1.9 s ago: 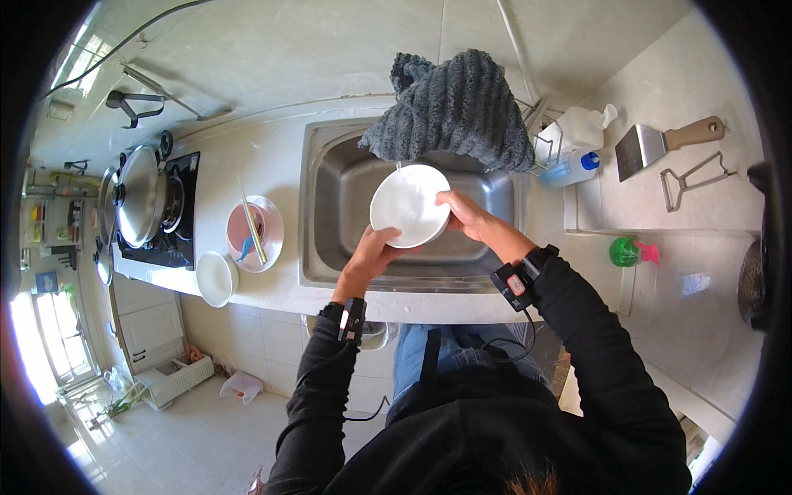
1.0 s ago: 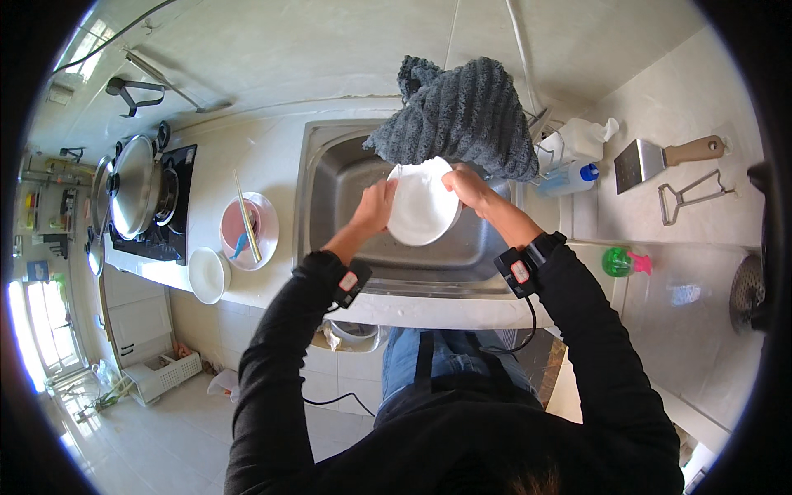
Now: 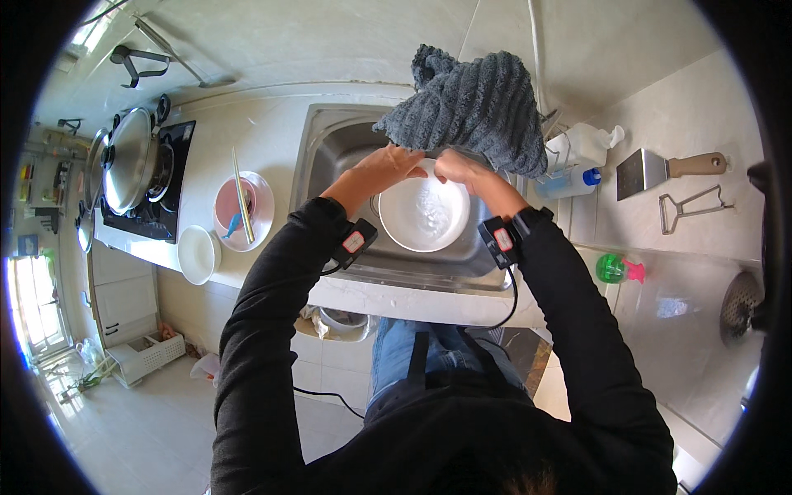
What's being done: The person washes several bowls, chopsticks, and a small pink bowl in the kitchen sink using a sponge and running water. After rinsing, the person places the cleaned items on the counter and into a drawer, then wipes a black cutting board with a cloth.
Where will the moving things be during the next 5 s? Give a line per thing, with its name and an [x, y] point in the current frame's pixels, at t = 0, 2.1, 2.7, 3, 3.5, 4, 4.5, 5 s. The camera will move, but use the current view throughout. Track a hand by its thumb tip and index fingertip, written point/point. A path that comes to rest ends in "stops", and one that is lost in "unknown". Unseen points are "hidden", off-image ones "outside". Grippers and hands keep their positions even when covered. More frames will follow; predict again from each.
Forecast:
small white bowl: [423, 208] [406, 177] [388, 194] [298, 193] [193, 254] stops
pair of pale chopsticks: [243, 202] [243, 202] [243, 202] [243, 202] [243, 202] [243, 202] [258, 169] [417, 205]
left hand: [419, 174]/[415, 160] [387, 195]/[390, 185] [360, 214]/[375, 177] [272, 232]/[271, 202] [200, 274]/[202, 268] [206, 240]/[212, 251] [273, 184]/[278, 195] [397, 171]/[404, 166]
right hand: [441, 178]/[437, 178] [434, 191]/[434, 170] [410, 208]/[406, 196] [418, 219]/[413, 211] [427, 230]/[421, 224] [431, 231]/[425, 226] [419, 208]/[413, 206] [407, 169]/[397, 185]

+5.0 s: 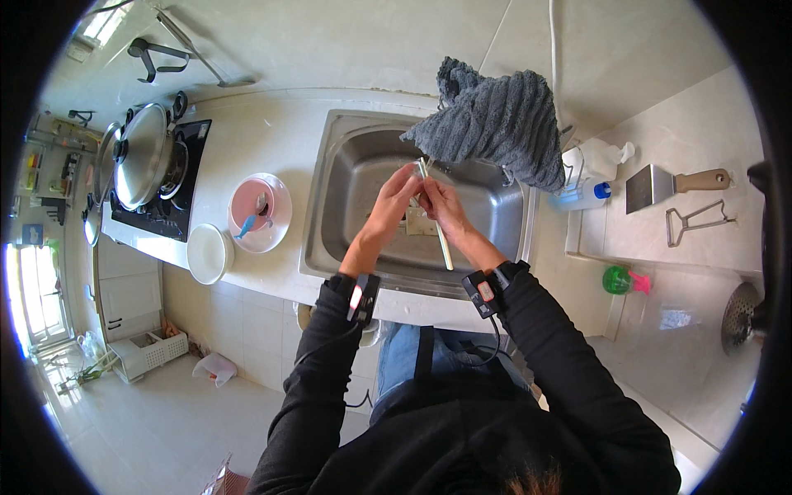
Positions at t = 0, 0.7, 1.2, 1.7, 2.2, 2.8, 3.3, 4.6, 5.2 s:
pair of pale chopsticks: [436, 214] [434, 206] [408, 166] [425, 198] [426, 182] [434, 177] [447, 211] [436, 190] [458, 210]
blue-handled metal spoons: [254, 218] [254, 218] [254, 218] [254, 218] [257, 204] [309, 192] [432, 192] [421, 189] [441, 190]
left hand: [416, 180]/[423, 175] [439, 166]/[443, 172] [391, 134]/[399, 134] [438, 166]/[439, 168] [263, 195]/[260, 192] [315, 194]/[312, 191] [433, 207]/[427, 186] [414, 158]/[414, 158] [413, 161]/[416, 166]
right hand: [426, 178]/[415, 193] [428, 181]/[419, 180] [428, 198]/[420, 200] [425, 187]/[418, 186] [422, 172]/[411, 172] [424, 172]/[419, 180] [427, 183]/[422, 193] [417, 186]/[415, 194] [431, 188]/[429, 200]

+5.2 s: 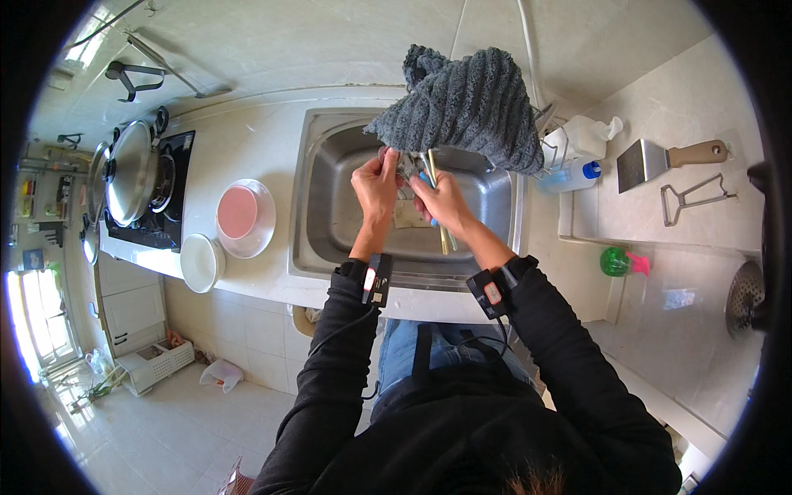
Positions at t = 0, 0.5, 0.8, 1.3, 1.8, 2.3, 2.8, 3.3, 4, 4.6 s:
pair of pale chopsticks: [438, 200] [425, 178] [418, 178] [421, 180] [412, 171] [415, 173] [434, 189] [432, 216] [437, 214] [444, 210]
blue-handled metal spoons: [420, 182] [407, 185] [408, 189] [409, 182] [388, 183] [393, 179] [408, 176] [416, 211] [428, 198] [438, 190]
small pink bowl: [238, 212] [238, 212] [238, 212] [238, 212] [238, 212] [238, 212] [258, 205] [402, 173] [404, 186] [405, 177]
left hand: [391, 154]/[395, 159] [399, 155]/[402, 155] [400, 153]/[409, 157] [412, 149]/[404, 157] [401, 147]/[397, 144] [240, 224]/[249, 225] [265, 226]/[249, 203] [387, 174]/[384, 160] [407, 157]/[401, 156] [409, 159]/[403, 149]
right hand: [410, 180]/[410, 192] [398, 173]/[393, 181] [396, 171]/[392, 177] [403, 158]/[401, 174] [397, 150]/[393, 159] [394, 161]/[393, 176] [400, 184]/[420, 191] [422, 218]/[408, 188] [412, 185]/[413, 191] [421, 177]/[425, 186]

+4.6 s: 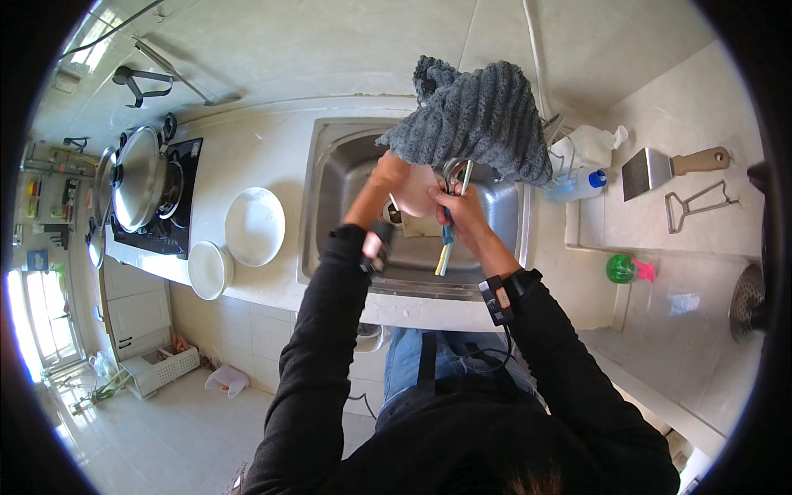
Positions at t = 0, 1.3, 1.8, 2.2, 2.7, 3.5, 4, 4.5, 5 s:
pair of pale chopsticks: [453, 220] [446, 245] [455, 234] [453, 219] [442, 229] [445, 231] [467, 220] [466, 238] [473, 235]
blue-handled metal spoons: [449, 202] [462, 213] [457, 215] [422, 215] [412, 227] [419, 233] [442, 224] [455, 213] [456, 209]
small pink bowl: [416, 188] [424, 181] [415, 191] [412, 182] [410, 182] [411, 188] [399, 193] [415, 206] [413, 221]
left hand: [418, 169]/[412, 159] [405, 186]/[407, 165] [387, 164]/[404, 169] [399, 182]/[400, 177] [385, 187]/[383, 160] [390, 190]/[390, 169] [378, 197]/[379, 177] [405, 223]/[414, 211] [423, 198]/[422, 187]
right hand: [431, 188]/[435, 196] [460, 190]/[456, 193] [448, 192]/[447, 199] [424, 215]/[413, 199] [424, 225]/[411, 211] [425, 231]/[412, 216] [434, 218]/[423, 208] [434, 198]/[438, 210] [434, 201]/[441, 213]

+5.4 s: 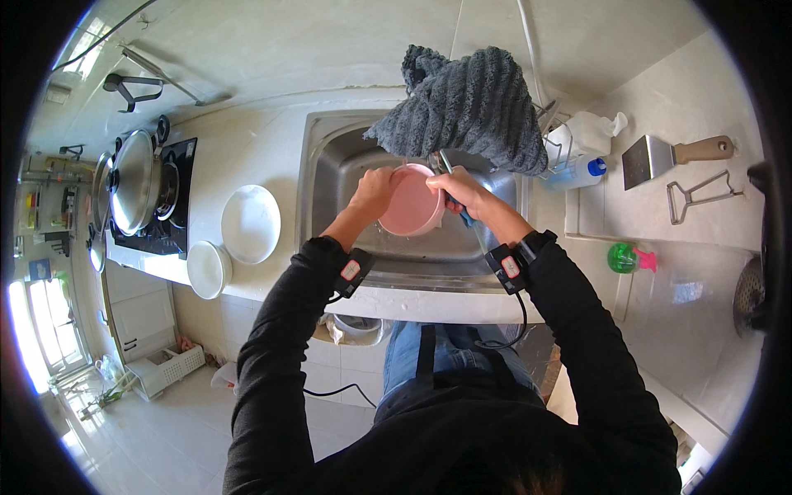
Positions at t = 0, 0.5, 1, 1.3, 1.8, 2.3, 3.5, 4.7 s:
pair of pale chopsticks: [463, 204] [460, 214] [457, 219] [459, 227] [461, 238] [471, 241] hidden [256, 248]
blue-handled metal spoons: [450, 192] [457, 203] [456, 201] [459, 205] [460, 220] [470, 222] [211, 273] [212, 265]
small pink bowl: [410, 200] [415, 191] [416, 189] [418, 193] [291, 176] [222, 167] stops
large shallow white bowl: [250, 224] [250, 224] [250, 224] [250, 224] [250, 224] [250, 224] [266, 218] [410, 180]
left hand: [402, 173]/[399, 176] [417, 212]/[405, 187] [409, 210]/[403, 186] [400, 208]/[394, 177] [273, 192]/[273, 168] [231, 183]/[231, 177] [219, 282]/[221, 290] [261, 242]/[259, 244]
right hand: [430, 185]/[438, 195] [436, 192]/[439, 199] [438, 197]/[441, 202] [438, 197]/[442, 199] [442, 211]/[441, 205] [456, 203]/[451, 210] [291, 224]/[305, 229] [438, 207]/[429, 206]

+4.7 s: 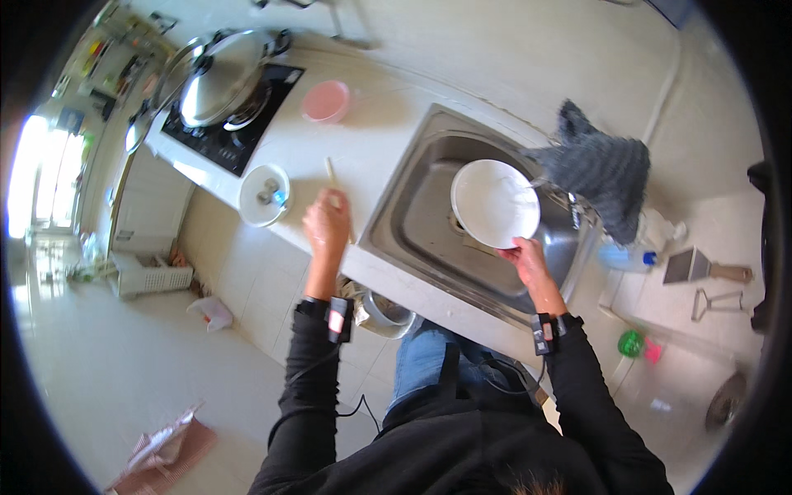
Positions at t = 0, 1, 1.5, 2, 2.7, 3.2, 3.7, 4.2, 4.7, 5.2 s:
large shallow white bowl: [495, 204] [490, 240] [495, 249] [502, 223] [497, 220] [510, 220] [504, 207] [503, 198] [506, 220] [506, 223]
left hand: [341, 195]/[337, 197] [463, 229]/[470, 214] [497, 210]/[487, 202] [477, 205]/[479, 198] [471, 210]/[474, 203] [470, 212]/[480, 207] [475, 184]/[485, 182] [514, 197]/[491, 167] [516, 188]/[509, 184] [517, 175]/[509, 173]
right hand: [513, 238]/[503, 233] [515, 203]/[519, 205] [526, 235]/[528, 231] [537, 215]/[531, 216] [490, 220]/[499, 190] [472, 224]/[477, 194] [526, 241]/[521, 217] [502, 224]/[499, 219] [508, 232]/[508, 225] [511, 235]/[511, 225]

